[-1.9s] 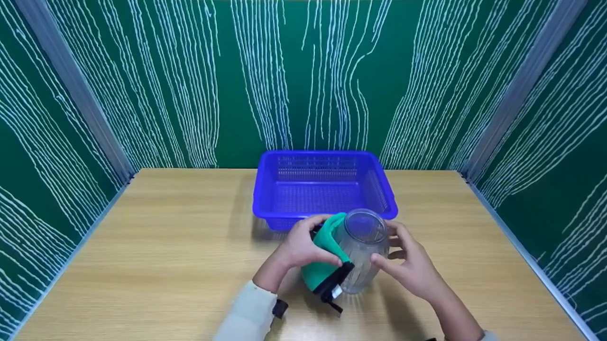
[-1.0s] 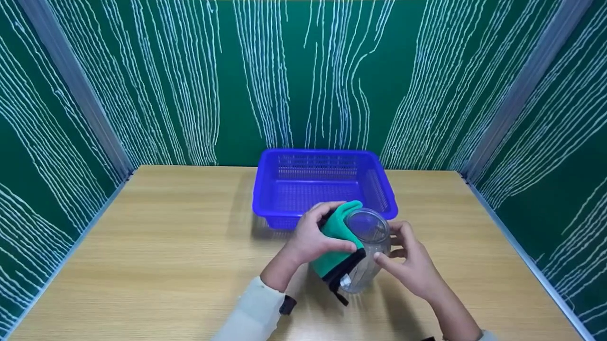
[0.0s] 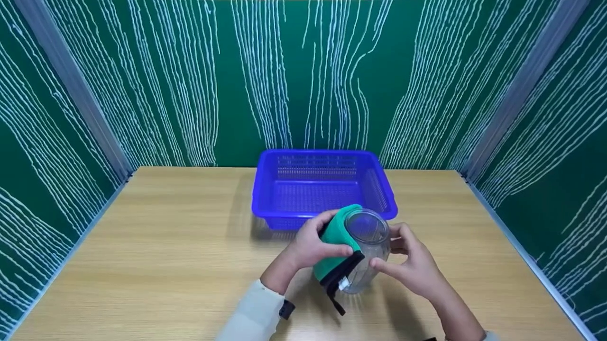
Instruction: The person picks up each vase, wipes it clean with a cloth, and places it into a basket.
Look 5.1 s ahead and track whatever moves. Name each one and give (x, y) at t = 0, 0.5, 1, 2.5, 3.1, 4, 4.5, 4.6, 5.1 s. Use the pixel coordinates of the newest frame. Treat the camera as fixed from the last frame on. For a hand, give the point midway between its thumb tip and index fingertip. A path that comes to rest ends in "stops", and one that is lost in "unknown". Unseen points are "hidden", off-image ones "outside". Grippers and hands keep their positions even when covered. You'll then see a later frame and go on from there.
green cloth with black trim: (335, 249) (330, 254) (327, 264) (324, 287) (322, 283) (329, 257) (334, 244) stops
left hand: (362, 227) (358, 233) (353, 247) (351, 271) (350, 263) (352, 236) (355, 218) (356, 218) (360, 223)

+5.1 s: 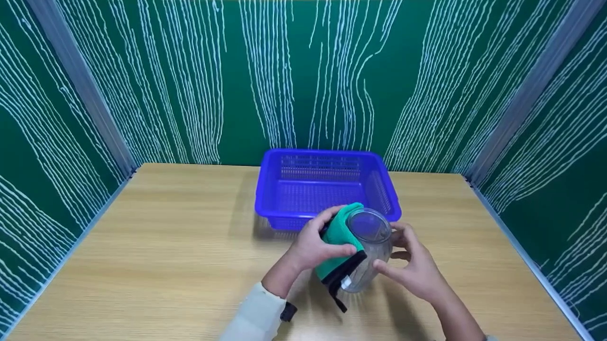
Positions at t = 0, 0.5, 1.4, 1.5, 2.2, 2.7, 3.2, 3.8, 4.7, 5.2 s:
green cloth with black trim: (339, 247) (337, 249) (333, 262) (333, 264) (329, 280) (328, 284) (328, 282) (331, 268) (336, 252) (340, 250)
left hand: (364, 225) (362, 228) (355, 244) (355, 246) (355, 258) (354, 262) (354, 260) (353, 248) (359, 230) (366, 227)

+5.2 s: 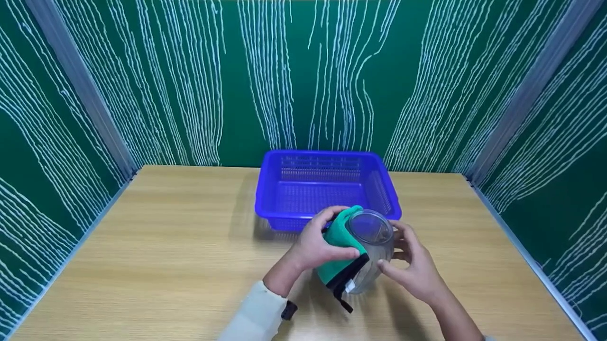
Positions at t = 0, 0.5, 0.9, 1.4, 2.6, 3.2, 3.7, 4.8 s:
green cloth with black trim: (340, 250) (338, 252) (336, 255) (334, 262) (326, 287) (326, 288) (328, 277) (331, 262)
left hand: (366, 227) (364, 231) (361, 234) (358, 242) (354, 265) (354, 267) (353, 255) (355, 243)

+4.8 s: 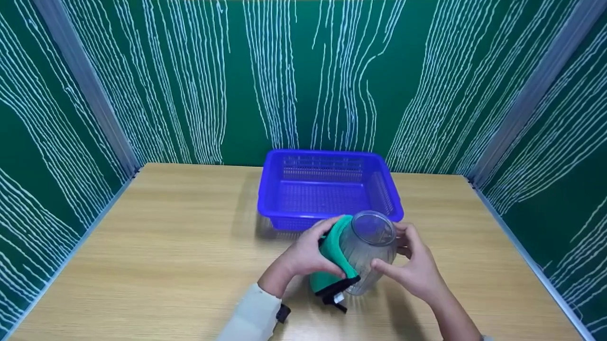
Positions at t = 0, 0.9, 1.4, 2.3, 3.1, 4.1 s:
green cloth with black trim: (333, 261) (338, 248) (341, 252) (338, 258) (332, 280) (330, 285)
left hand: (358, 243) (358, 227) (366, 230) (362, 240) (359, 260) (358, 263)

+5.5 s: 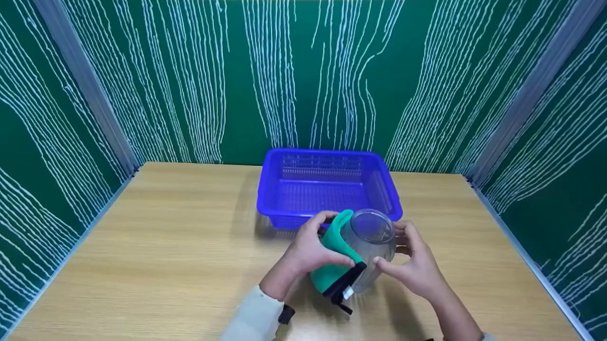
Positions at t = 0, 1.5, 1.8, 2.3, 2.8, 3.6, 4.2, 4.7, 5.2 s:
green cloth with black trim: (335, 258) (340, 256) (336, 257) (334, 262) (331, 275) (329, 285) (327, 286) (326, 281) (329, 265)
left hand: (359, 235) (363, 231) (362, 236) (359, 242) (358, 255) (357, 264) (356, 267) (355, 259) (355, 244)

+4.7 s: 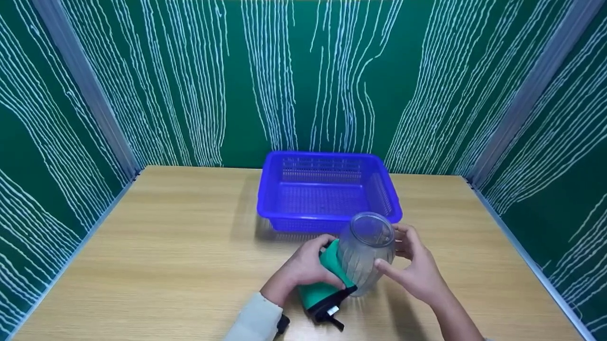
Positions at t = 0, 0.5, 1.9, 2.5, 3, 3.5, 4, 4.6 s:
green cloth with black trim: (325, 283) (328, 267) (338, 259) (334, 268) (329, 285) (327, 289) (325, 285) (328, 273)
left hand: (355, 261) (354, 246) (362, 236) (359, 250) (358, 265) (356, 272) (355, 264) (355, 250)

